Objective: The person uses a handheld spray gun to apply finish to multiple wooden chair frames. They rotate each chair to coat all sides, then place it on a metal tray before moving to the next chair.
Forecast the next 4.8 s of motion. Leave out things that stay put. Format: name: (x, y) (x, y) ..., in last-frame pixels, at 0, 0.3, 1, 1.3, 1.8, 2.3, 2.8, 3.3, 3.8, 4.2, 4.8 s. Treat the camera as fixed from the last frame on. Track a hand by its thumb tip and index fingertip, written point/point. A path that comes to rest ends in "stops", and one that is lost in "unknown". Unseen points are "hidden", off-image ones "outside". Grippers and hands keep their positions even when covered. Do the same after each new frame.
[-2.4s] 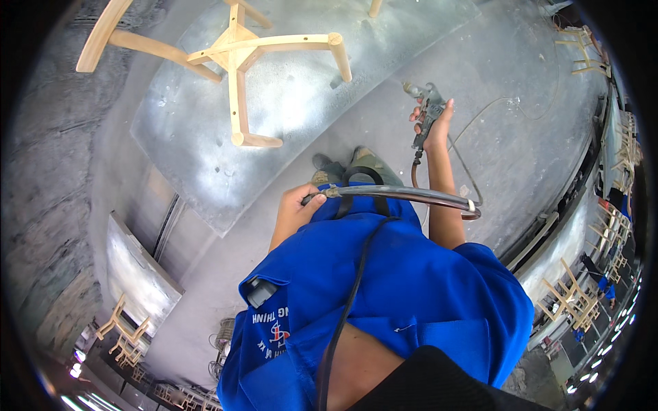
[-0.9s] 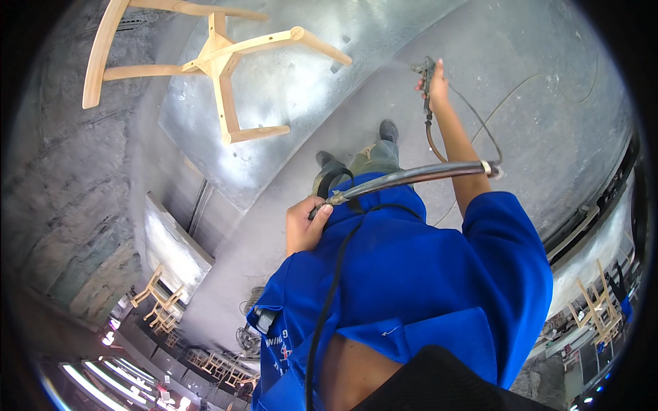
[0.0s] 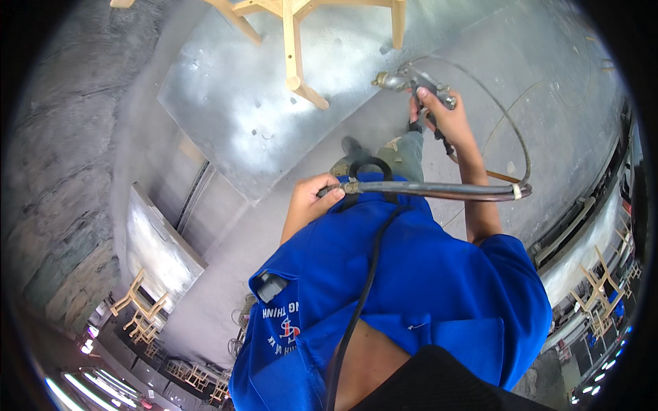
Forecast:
metal spray gun: (422, 87) (471, 80) (400, 110) (402, 94) outside hidden hidden hidden hidden hidden (541, 57)
taped grey and brown hose bundle: (442, 190) (435, 216) (402, 174) (405, 166) (380, 159) (370, 144) (368, 100) (411, 105) (462, 97) (502, 43) (545, 92)
left hand: (346, 190)/(337, 192) (348, 192)/(340, 195) (324, 198)/(320, 208) (314, 192)/(313, 201) (285, 191)/(287, 194) (251, 189)/(274, 175) (254, 186)/(280, 175) (271, 165)/(291, 163) (318, 146)/(329, 148) (426, 84)/(417, 96) (484, 50)/(474, 55)
right hand: (417, 86)/(417, 102) (464, 82)/(456, 85) (396, 96)/(392, 108) (402, 82)/(396, 95) outside (78, 50)/(76, 30) unknown

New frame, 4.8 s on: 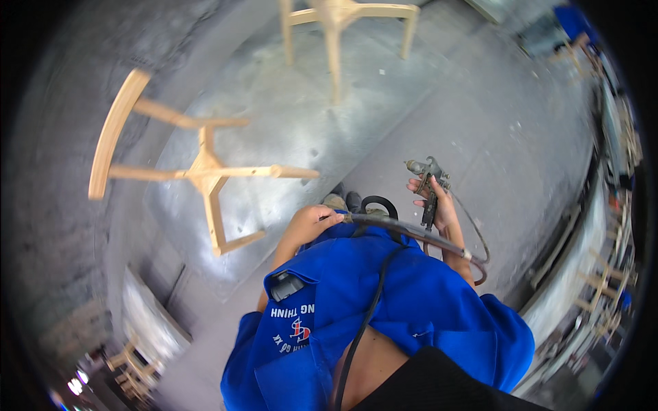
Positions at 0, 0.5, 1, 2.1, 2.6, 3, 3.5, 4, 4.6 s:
metal spray gun: (430, 179) (469, 181) (467, 111) (418, 27) (450, 80) (378, 71) (313, 51) (348, 88) (346, 40)
wooden chair frame: (337, 14) (337, 14) (331, 16) (340, 10) (279, 57) (284, 50) (259, 64) (255, 63) (254, 41)
taped grey and brown hose bundle: (416, 232) (400, 187) (435, 146) (455, 97) (457, 132) (436, 136) (387, 129) (386, 144) (383, 107)
left hand: (339, 218)/(336, 220) (316, 13)/outside outside outside (306, 77)/(300, 90) (329, 69)/(311, 80) (317, 83)/(309, 89) (313, 81)/(307, 88) (300, 74)/(297, 81)
right hand: (434, 176)/(421, 175) (485, 183)/(466, 179) (479, 108)/(472, 105) (425, 21)/(416, 28) (450, 72)/(446, 82) (380, 65)/(376, 70) (316, 44)/(313, 53) (345, 83)/(343, 86) (342, 51)/(344, 40)

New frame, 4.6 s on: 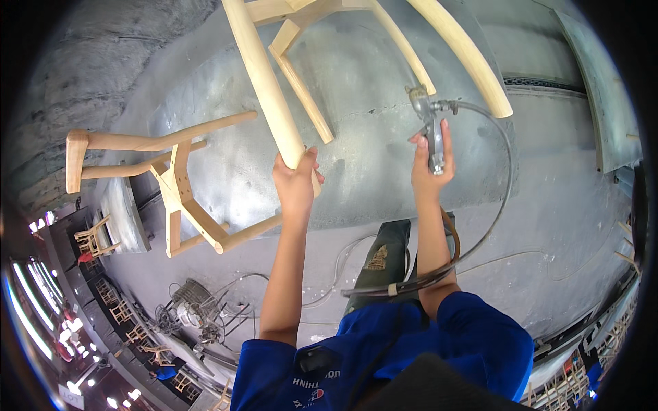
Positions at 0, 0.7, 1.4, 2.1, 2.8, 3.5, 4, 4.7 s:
metal spray gun: (431, 118) (442, 90) (525, 181) hidden hidden hidden hidden outside
wooden chair frame: (308, 12) (303, 9) (294, 23) (340, 58) (350, 70) (367, 87) (368, 83) (380, 106)
taped grey and brown hose bundle: (380, 291) (385, 256) (445, 375) (481, 383) outside outside outside outside
left hand: (314, 147)/(307, 149) (316, 159)/(309, 158) (340, 189)/(331, 189) (361, 221)/(348, 216) (368, 227)/(355, 224) (383, 238)/(369, 230) (387, 234)/(371, 227) (382, 238)/(370, 229)
right hand: (411, 134)/(429, 115) (437, 92)/(433, 94) (503, 194)/(528, 150) unknown

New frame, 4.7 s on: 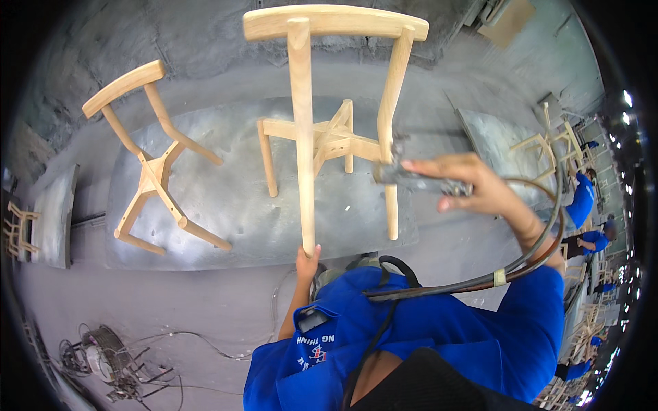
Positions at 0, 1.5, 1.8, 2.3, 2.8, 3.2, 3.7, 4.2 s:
metal spray gun: (416, 180) (524, 185) (546, 208) (445, 217) (468, 214) (515, 178) (449, 207) (449, 216)
wooden chair frame: (331, 139) (354, 133) stops
taped grey and brown hose bundle: (447, 289) (477, 268) (454, 285) (400, 308) (446, 284) (463, 296) (446, 276) (428, 303)
left hand: (318, 244)/(307, 243) (322, 270)/(324, 275) (323, 276)/(326, 284) (317, 315)/(320, 318) (378, 300)/(373, 289) (400, 296)/(397, 285) (390, 301)/(378, 296) (345, 295)/(336, 287)
right hand: (435, 211)/(408, 165) (539, 193)/(522, 175) (556, 210)/(548, 197) (456, 207)/(446, 212) (476, 204)/(466, 209) (525, 177)/(512, 170) (455, 197)/(448, 205) (458, 212)/(447, 214)

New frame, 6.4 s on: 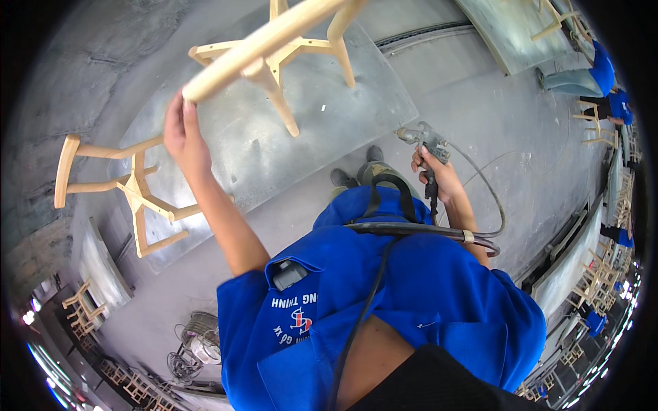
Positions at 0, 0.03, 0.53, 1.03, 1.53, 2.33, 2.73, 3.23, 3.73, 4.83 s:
metal spray gun: (430, 146) (432, 146) (471, 76) (403, 56) (439, 52) (435, 78) (434, 92) (491, 75) (471, 107) (422, 94)
wooden chair frame: (276, 51) (274, 52) (292, 76) (320, 28) (304, 26) (292, 44) stops
taped grey and brown hose bundle: (411, 228) (413, 228) (438, 185) (401, 158) (421, 98) (429, 182) (439, 159) (474, 173) (450, 210) (454, 179)
left hand: (184, 103)/(183, 88) (195, 113)/(190, 100) (365, 125)/(331, 104) (397, 28)/(374, 10) outside (386, 203)/(371, 206) (392, 186)/(385, 203) (410, 169)/(396, 181) (371, 196)/(358, 202) (384, 195)/(375, 200)
right hand: (430, 144)/(416, 148) (432, 141)/(417, 147) (514, 89)/(447, 67) (420, 44)/(396, 54) (456, 41)/(431, 50) (448, 67)/(428, 77) (442, 81)/(427, 94) (515, 79)/(481, 72) (501, 106)/(461, 98) (446, 79)/(413, 91)

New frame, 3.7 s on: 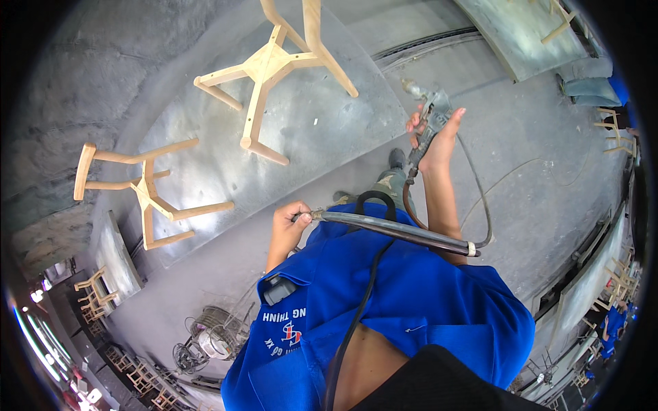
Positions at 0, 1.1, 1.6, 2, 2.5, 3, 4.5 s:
metal spray gun: (432, 115) (386, 107) (366, 99) (341, 111) (329, 141) (352, 123) (377, 132)
wooden chair frame: (267, 65) (267, 65) (267, 65) (267, 65) (267, 65) (267, 65) (240, 86)
taped grey and brown hose bundle: (406, 232) (408, 198) (408, 175) (407, 161) (353, 186) (320, 195) (326, 215)
left hand: (312, 214)/(308, 219) (331, 214)/(324, 218) (340, 203)/(334, 213) (348, 206)/(343, 216) (300, 233)/(300, 243) (253, 233)/(256, 241) (274, 148)/(274, 150)
right hand: (468, 110)/(422, 107) (412, 88)/(378, 105) (383, 80)/(355, 105) (354, 89)/(331, 120) (331, 122)/(326, 145) (345, 125)/(356, 124) (371, 131)/(374, 143)

